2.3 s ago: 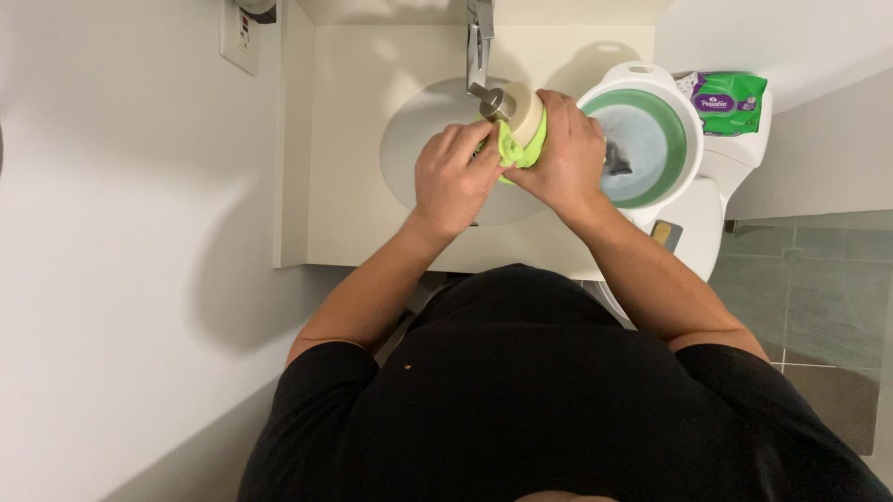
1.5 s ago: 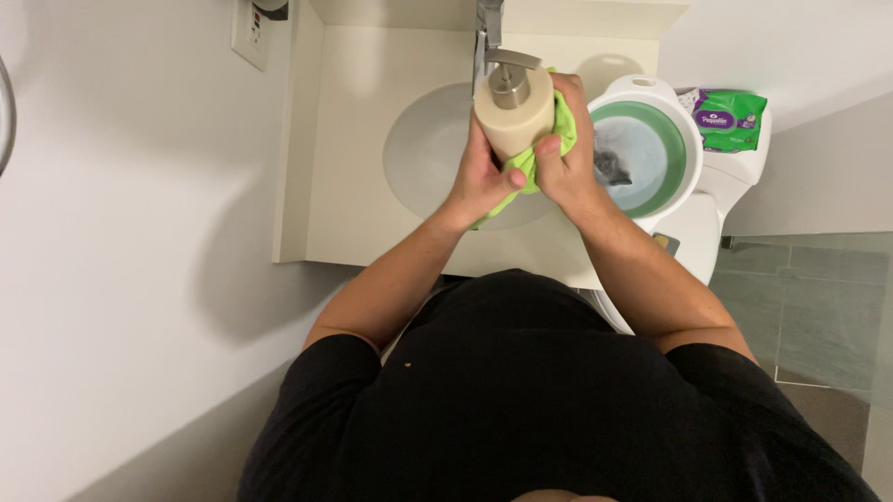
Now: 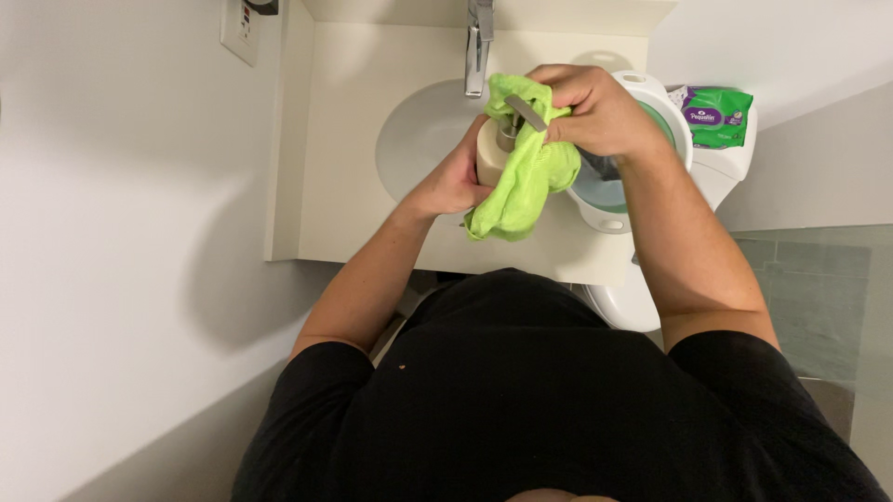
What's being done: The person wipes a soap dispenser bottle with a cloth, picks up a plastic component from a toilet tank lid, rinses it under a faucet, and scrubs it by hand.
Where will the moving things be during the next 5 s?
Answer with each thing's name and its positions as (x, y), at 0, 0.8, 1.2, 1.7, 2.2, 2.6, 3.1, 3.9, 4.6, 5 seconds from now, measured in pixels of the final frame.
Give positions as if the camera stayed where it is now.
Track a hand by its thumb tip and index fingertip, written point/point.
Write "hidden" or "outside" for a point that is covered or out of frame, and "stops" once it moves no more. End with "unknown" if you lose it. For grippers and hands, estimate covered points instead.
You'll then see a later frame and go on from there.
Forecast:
cream soap dispenser bottle: (495, 151) (484, 131) (490, 139) (480, 134) (471, 130) (464, 126) (470, 128) (438, 128) (311, 92) (298, 50)
lime green cloth: (527, 167) (509, 126) (519, 150) (514, 149) (510, 163) (515, 124) (508, 105) (482, 164) (374, 43) (398, 21)
left hand: (516, 196)/(512, 112) (524, 160)/(477, 96) (524, 177)/(497, 110) (511, 191)/(513, 126) (511, 186)/(506, 128) (498, 149)/(463, 97) (480, 142)/(465, 97) (469, 155)/(421, 110) (354, 109)/(297, 89) (341, 76)/(282, 50)
right hand: (534, 145)/(520, 121) (511, 125)/(512, 96) (525, 129)/(520, 110) (524, 132)/(514, 103) (523, 152)/(487, 104) (534, 96)/(540, 89) (521, 140)/(507, 131) (488, 136)/(469, 134) (370, 65)/(379, 2) (371, 60)/(378, 14)

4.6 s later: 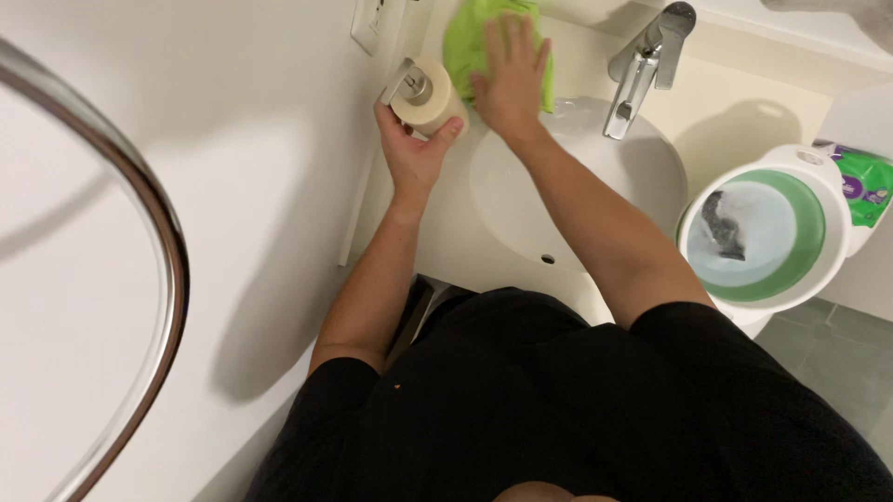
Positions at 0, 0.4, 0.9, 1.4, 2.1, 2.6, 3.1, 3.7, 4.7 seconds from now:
cream soap dispenser bottle: (427, 99) (421, 49) (444, 7) (445, 6) (475, 20) stops
lime green cloth: (488, 50) (514, 23) (512, 31) (508, 39) (422, 106) (428, 175) (487, 227) (470, 229) (511, 270)
left hand: (457, 119)/(408, 87) (450, 79)/(399, 40) (471, 40)/outside (476, 39)/outside (415, 111)/(425, 95) (445, 197)/(442, 163) (510, 251)/(504, 212) (497, 262)/(495, 223) (579, 280)/(572, 256)
right hand: (476, 71)/(506, 12) (477, 64)/(498, 19) (503, 77)/(511, 44) (519, 86)/(512, 66) (424, 183)/(429, 136) (514, 255)/(508, 231) (570, 279)/(572, 259) (565, 307)/(573, 292) (610, 317)/(620, 305)

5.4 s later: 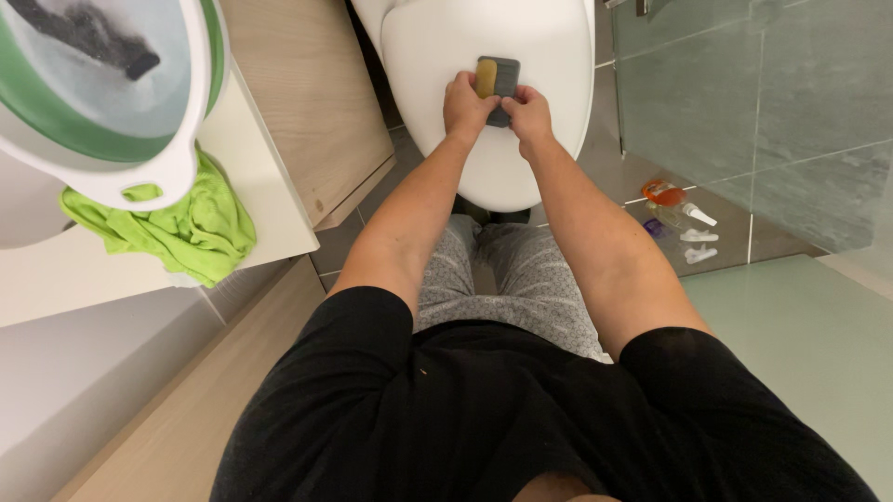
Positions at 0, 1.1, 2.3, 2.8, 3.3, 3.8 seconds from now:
gray ribbed soap dish: (500, 86) hidden outside outside outside outside
small amber soap bar: (486, 77) (455, 100) (499, 65) (499, 65) hidden hidden
left hand: (498, 98)/(475, 78) (481, 119)/(470, 104) (182, 186)/(193, 172) (109, 68)/(119, 57) outside outside
right hand: (507, 101)/(510, 89) (547, 104)/(549, 97) (215, 174)/(218, 164) (166, 26)/outside outside outside

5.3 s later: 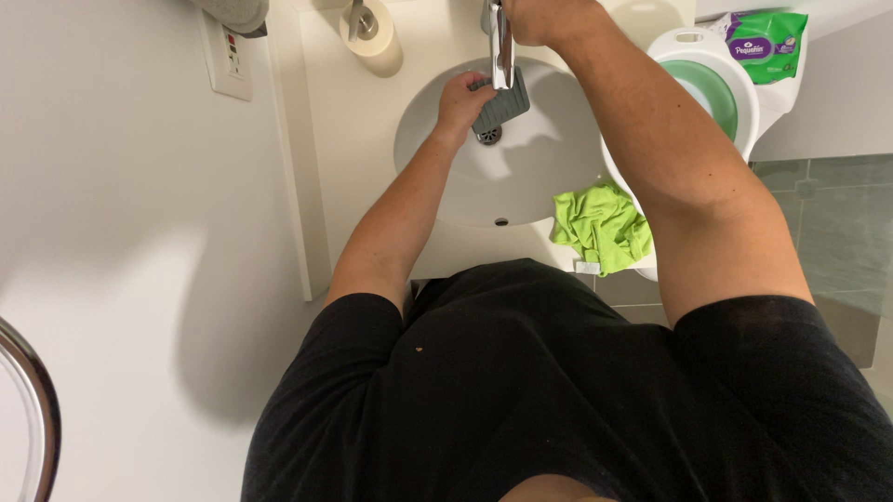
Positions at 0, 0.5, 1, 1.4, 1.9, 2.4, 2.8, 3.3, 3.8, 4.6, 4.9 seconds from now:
gray ribbed soap dish: (501, 102) (491, 111) (482, 116) (509, 119) (510, 108) (470, 109) (511, 119) (488, 104) (489, 100) (483, 114) (501, 115)
chrome faucet lever: (504, 20) (510, 8) outside stops
left hand: (495, 89)/(493, 86) (484, 96)/(483, 93) (478, 104)/(475, 101) (507, 81)/(511, 87) (500, 103)/(501, 106) (460, 86)/(460, 100) (497, 87)/(494, 96) (482, 98)/(481, 98) (482, 97)/(483, 92) (472, 100)/(478, 104) (475, 85)/(489, 115)

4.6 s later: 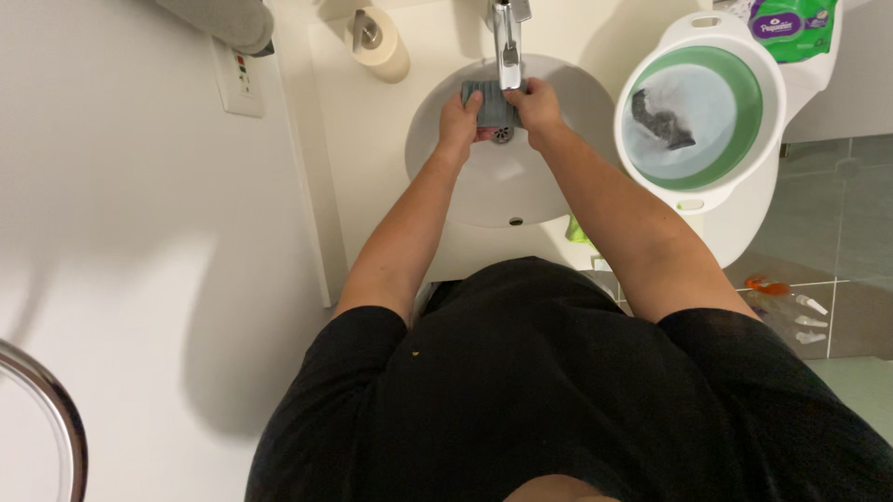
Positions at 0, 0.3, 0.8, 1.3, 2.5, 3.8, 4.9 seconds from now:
gray ribbed soap dish: (491, 106) (510, 106) (516, 75) (516, 77) hidden (491, 101) (520, 125)
left hand: (479, 94)/(486, 96) (482, 77)/(498, 107) (518, 70)/(516, 64) (508, 87)/(517, 84) (503, 97)/(492, 71) (470, 93)/(493, 89) (510, 104)/(500, 120)
right hand: (509, 91)/(510, 87) (524, 90)/(521, 86) (527, 71)/(500, 79) (505, 71)/(493, 79) (503, 89)/(481, 92) (500, 97)/(508, 70) (531, 125)/(530, 114)

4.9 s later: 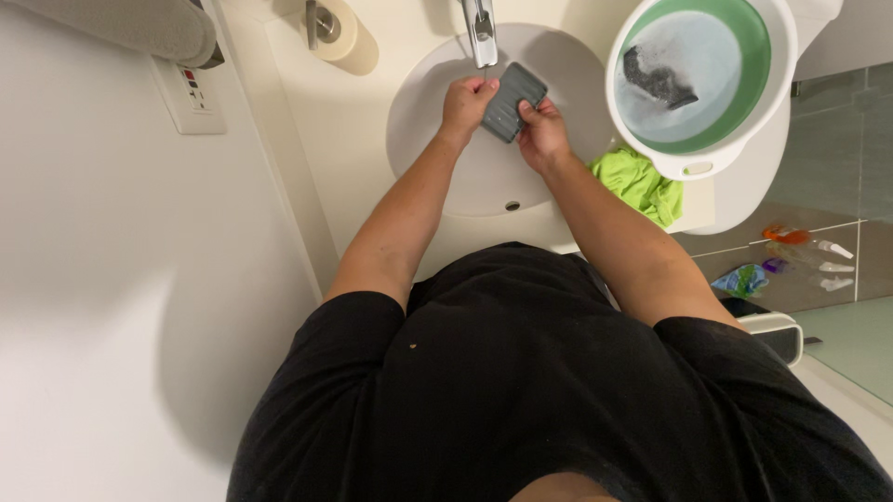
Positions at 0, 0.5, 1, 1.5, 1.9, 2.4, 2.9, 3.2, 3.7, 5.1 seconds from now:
gray ribbed soap dish: (512, 102) (506, 96) (504, 87) (480, 94) (504, 116) (476, 99) (507, 94) (506, 96) (479, 90) (496, 110)
left hand: (499, 81)/(492, 99) (499, 73)/(497, 78) (500, 75)/(496, 72) (475, 64)/(473, 88) (498, 59)/(512, 66) (475, 72)/(472, 73) (484, 62)/(494, 69) (499, 74)/(499, 70) (477, 96)/(471, 85) (459, 96)/(496, 92)
right hand: (523, 101)/(521, 89) (513, 100)/(513, 91) (509, 88)/(505, 76) (480, 59)/(470, 60) (500, 65)/(487, 60) (486, 72)/(481, 79) (512, 65)/(512, 70) (508, 59)/(512, 70) (518, 9)/(512, 12) (605, 93)/(592, 71)

